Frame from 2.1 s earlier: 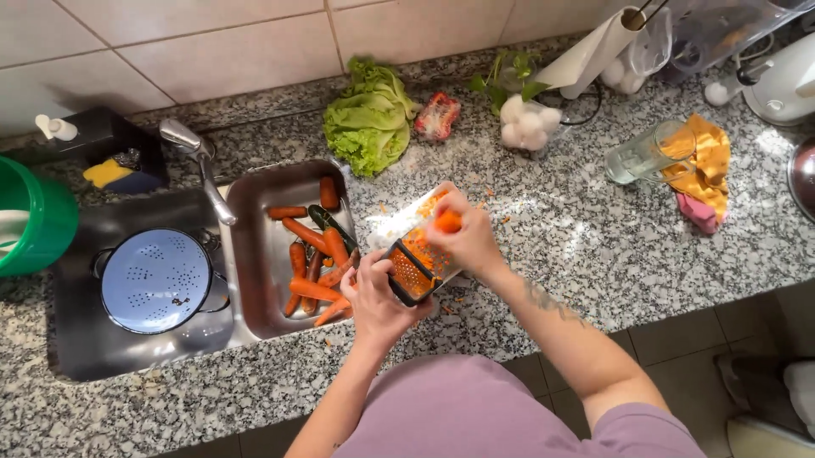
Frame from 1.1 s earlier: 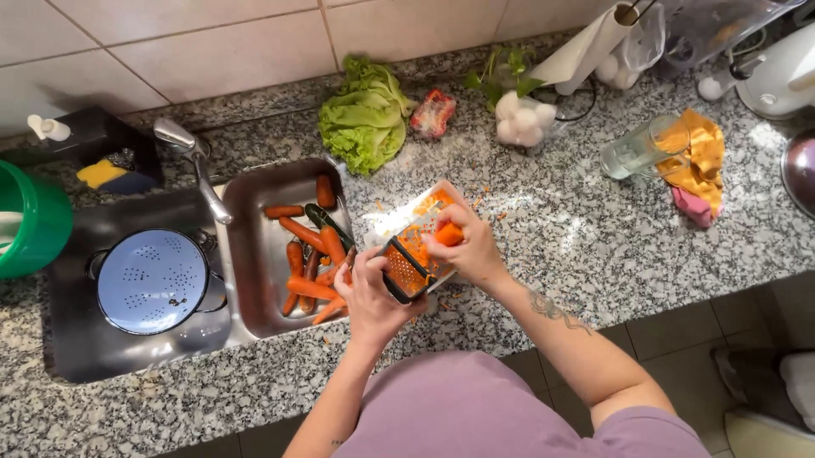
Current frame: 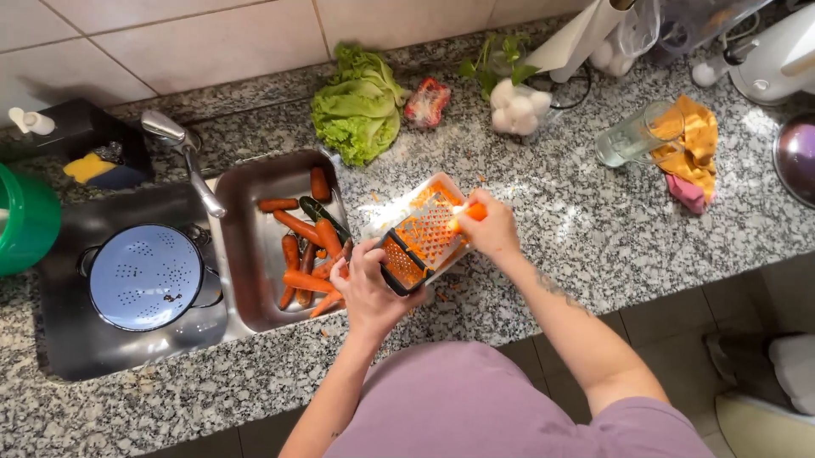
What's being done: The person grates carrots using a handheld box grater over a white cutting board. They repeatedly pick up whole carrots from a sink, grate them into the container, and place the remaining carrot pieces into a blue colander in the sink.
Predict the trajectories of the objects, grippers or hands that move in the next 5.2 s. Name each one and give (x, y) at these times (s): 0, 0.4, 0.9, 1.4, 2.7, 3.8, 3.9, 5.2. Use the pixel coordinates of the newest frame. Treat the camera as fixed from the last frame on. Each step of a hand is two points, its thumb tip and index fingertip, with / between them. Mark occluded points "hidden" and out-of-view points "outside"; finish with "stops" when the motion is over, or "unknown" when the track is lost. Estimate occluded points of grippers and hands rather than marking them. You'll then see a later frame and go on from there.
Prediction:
carrot piece: (474, 212) (476, 214) (450, 228) (455, 204) (455, 198) (444, 227) (460, 211) (456, 221)
right hand: (446, 225)/(455, 220) (453, 221)/(461, 216) (424, 232)/(434, 228) (427, 215)/(437, 206) (427, 204)/(440, 200) (424, 228)/(440, 227) (434, 225)/(449, 220) (437, 228)/(448, 231)

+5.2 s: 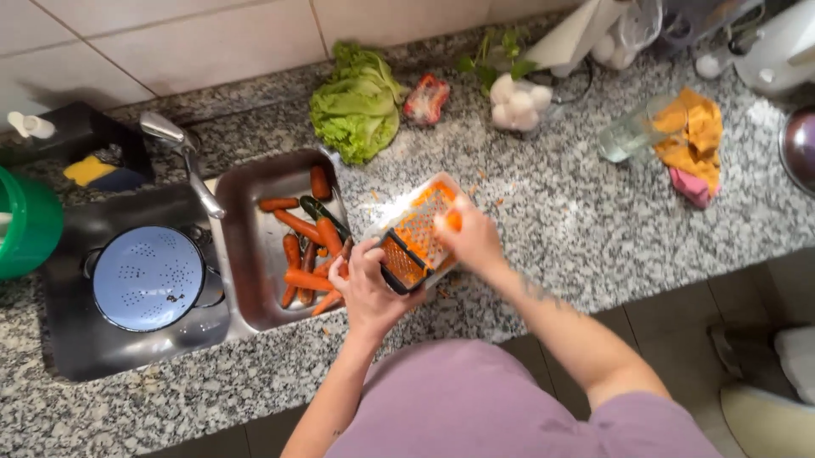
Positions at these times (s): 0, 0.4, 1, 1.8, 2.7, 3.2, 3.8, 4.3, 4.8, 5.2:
carrot piece: (453, 220) (457, 211) (441, 213) (437, 204) (446, 208) (461, 225) (440, 232) (467, 209) (435, 236) (446, 208)
right hand: (434, 227)/(445, 229) (433, 223)/(449, 219) (416, 226)/(430, 218) (414, 217)/(425, 211) (424, 209)/(442, 204) (446, 228)/(451, 220) (423, 235)/(445, 227) (440, 216)/(458, 217) (418, 232)/(439, 235) (432, 218)/(447, 221)

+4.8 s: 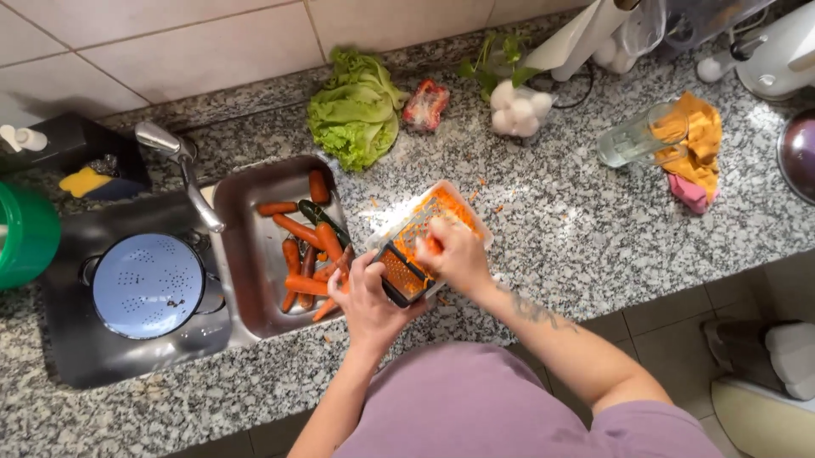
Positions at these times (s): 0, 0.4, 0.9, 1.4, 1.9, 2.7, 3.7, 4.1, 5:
carrot piece: (433, 244) (443, 215) (432, 224) (438, 204) hidden hidden hidden hidden (470, 232)
right hand: (416, 240)/(437, 243) (430, 226)/(445, 228) (407, 226)/(428, 227) (409, 224)/(425, 213) (407, 216)/(418, 215) (410, 241)/(427, 244) (412, 223)/(419, 224) (426, 219)/(429, 216) (459, 242)/(459, 224)

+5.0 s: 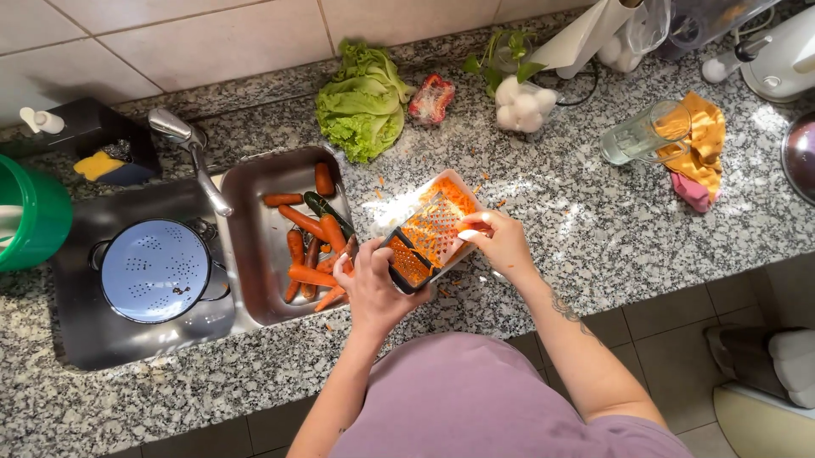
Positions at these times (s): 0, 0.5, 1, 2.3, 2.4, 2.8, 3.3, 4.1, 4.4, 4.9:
carrot piece: (474, 226) hidden hidden hidden hidden hidden hidden hidden hidden (468, 246)
right hand: (463, 236)/(463, 218) (460, 231)/(468, 227) (433, 235)/(453, 250) (422, 229)/(436, 235) (415, 242)/(433, 247) (412, 207)/(429, 215) (414, 246)/(434, 250) (431, 243)/(442, 239) (438, 235)/(443, 226) (459, 246)/(459, 245)

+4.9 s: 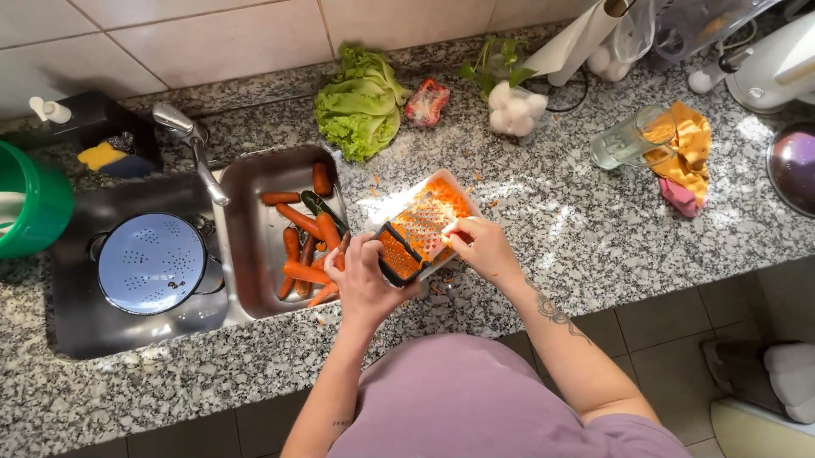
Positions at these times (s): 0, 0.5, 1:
right hand: (449, 236)/(450, 235) (443, 236)/(451, 231) (433, 230)/(437, 231)

